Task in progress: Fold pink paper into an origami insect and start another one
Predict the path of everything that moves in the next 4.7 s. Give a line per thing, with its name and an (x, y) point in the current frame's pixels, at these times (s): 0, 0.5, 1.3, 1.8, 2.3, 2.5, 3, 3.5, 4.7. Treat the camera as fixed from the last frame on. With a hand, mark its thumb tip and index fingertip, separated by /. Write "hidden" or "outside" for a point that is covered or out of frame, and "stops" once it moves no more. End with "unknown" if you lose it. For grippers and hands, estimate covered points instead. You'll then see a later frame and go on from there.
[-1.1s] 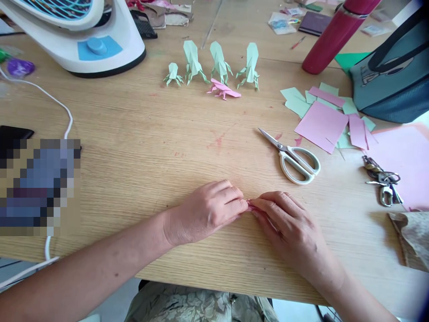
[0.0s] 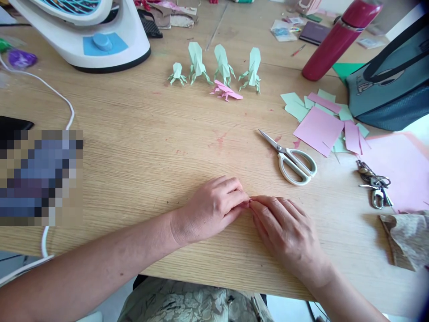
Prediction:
partly folded pink origami paper: (247, 204) (247, 203) (241, 201) stops
left hand: (247, 204)/(248, 205) (242, 204)/(240, 208) (234, 202)/(242, 203) (237, 200)/(232, 208) (231, 199)/(229, 205) (227, 197)/(226, 204) (230, 196)/(227, 204) stops
right hand: (256, 215)/(249, 207) (254, 213)/(243, 209) (253, 212)/(245, 213) (250, 208)/(244, 211) (245, 207)/(242, 207) (245, 206)/(244, 209) (245, 205)/(242, 206) (245, 204)/(242, 206) (248, 206)/(241, 209)

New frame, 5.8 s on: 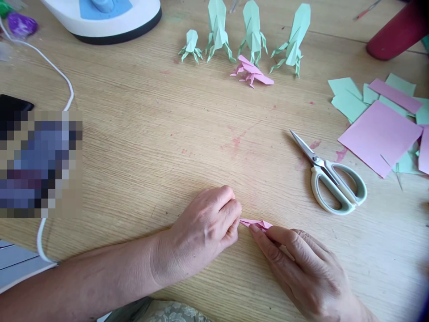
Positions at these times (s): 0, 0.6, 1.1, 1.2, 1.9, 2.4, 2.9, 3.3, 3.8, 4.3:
left hand: (237, 215)/(234, 226) (233, 238)/(251, 220) (228, 244)/(245, 221) (230, 244)/(246, 221) (215, 241)/(239, 222) (211, 238)/(238, 224) (212, 237)/(233, 219) (230, 255)/(239, 225) (230, 245)/(242, 223) (219, 235)/(235, 215)
right hand: (273, 251)/(255, 231) (272, 250)/(254, 232) (271, 256)/(252, 229) (271, 253)/(254, 229) (270, 251)/(253, 228) (271, 250)/(253, 228) (271, 250)/(253, 227) (275, 259)/(248, 237) (273, 261)/(247, 236) (271, 251)/(251, 228)

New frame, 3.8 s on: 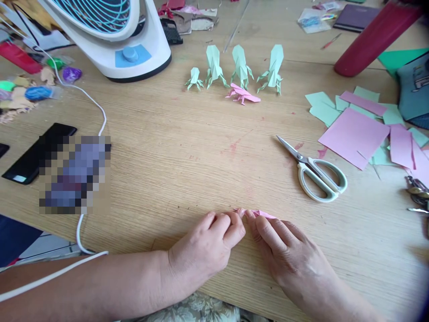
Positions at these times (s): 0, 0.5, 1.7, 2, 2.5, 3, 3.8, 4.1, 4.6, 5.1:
partly folded pink origami paper: (259, 214) (250, 213) (262, 214) (259, 215) (260, 217) (267, 222) (310, 154) (312, 158) (303, 141) (275, 160)
left hand: (232, 230)/(242, 213) (222, 221)/(235, 206) (240, 234)/(250, 215) (238, 234)/(250, 214) (238, 235)/(252, 213) (233, 234)/(257, 219) (307, 166)/(286, 170) (334, 186)/(299, 166) (343, 157)/(292, 147) (292, 166)/(274, 167)
right hand: (267, 238)/(246, 221) (266, 233)/(249, 216) (276, 244)/(256, 224) (278, 246)/(256, 228) (281, 230)/(263, 218) (266, 222)/(267, 225) (319, 172)/(302, 173) (313, 171)/(303, 175) (301, 149)/(294, 160) (264, 174)/(269, 188)

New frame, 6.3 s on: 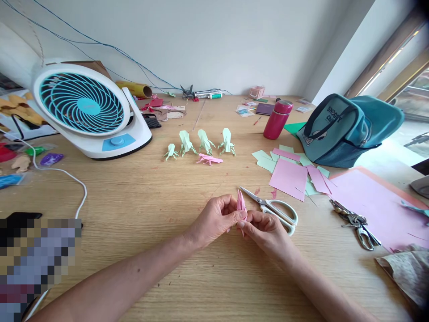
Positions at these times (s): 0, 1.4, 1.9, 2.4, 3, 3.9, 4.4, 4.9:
partly folded pink origami paper: (241, 209) (237, 205) (242, 220) (246, 219) (242, 235) (252, 259) (250, 262) (249, 261)
left hand: (252, 213)/(241, 215) (245, 204)/(235, 211) (252, 221)/(238, 226) (254, 223)/(247, 227) (246, 236)/(239, 231) (248, 264)/(249, 272) (241, 281)/(253, 270) (231, 281)/(251, 271)
right hand: (236, 224)/(244, 235) (236, 227)/(246, 237) (248, 213)/(249, 214) (251, 210)/(252, 216) (251, 227)/(256, 229) (261, 253)/(262, 258) (260, 256)/(258, 262) (260, 257)/(263, 265)

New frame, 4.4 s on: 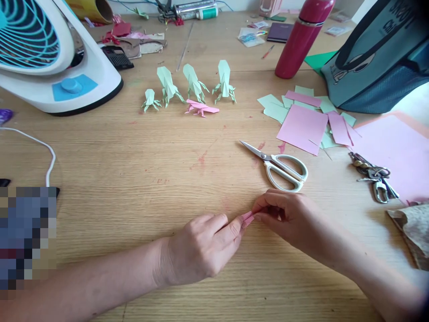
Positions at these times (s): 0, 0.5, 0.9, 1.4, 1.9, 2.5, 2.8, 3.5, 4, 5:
left hand: (236, 237)/(250, 227) (226, 237)/(248, 227) (224, 236)/(247, 226) (228, 235)/(248, 226) (230, 239)/(248, 227) (233, 237)/(243, 230) (235, 237)/(243, 231) (235, 237)/(244, 230) (241, 231)/(244, 231) (238, 230)/(242, 231)
right hand: (258, 213)/(256, 218) (258, 213)/(261, 220) (255, 213)/(262, 218) (251, 214)/(256, 219) (255, 213)/(259, 221) (254, 215)/(256, 224) (253, 215)/(254, 224) (259, 231)/(252, 234) (269, 241)/(252, 236) (275, 231)/(254, 235)

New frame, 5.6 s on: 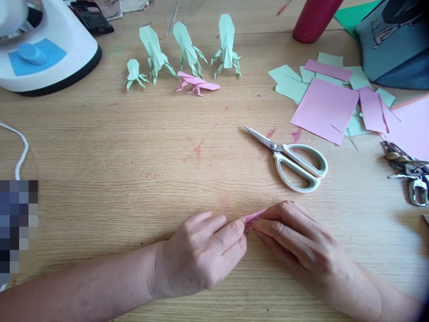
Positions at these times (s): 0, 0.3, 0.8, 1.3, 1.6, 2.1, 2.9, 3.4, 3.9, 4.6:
partly folded pink origami paper: (252, 218) (252, 219) (253, 218) (253, 219) (253, 221) (253, 221) (253, 223) (250, 230) (246, 230) (243, 219)
left hand: (241, 242)/(244, 239) (239, 240)/(240, 240) (241, 240)/(250, 233) (244, 239)/(251, 231) (240, 242)/(255, 229) (238, 241)/(259, 230) (234, 245)/(258, 230) (238, 249)/(259, 235) (238, 248)/(244, 242) (242, 221)/(239, 217)
right hand: (268, 231)/(252, 231) (271, 241)/(251, 236) (276, 244)/(259, 242) (281, 251)/(261, 243) (283, 257)/(263, 247) (294, 265)/(266, 241) (279, 257)/(258, 234) (284, 257)/(269, 230) (265, 282)/(239, 253) (258, 257)/(240, 236)

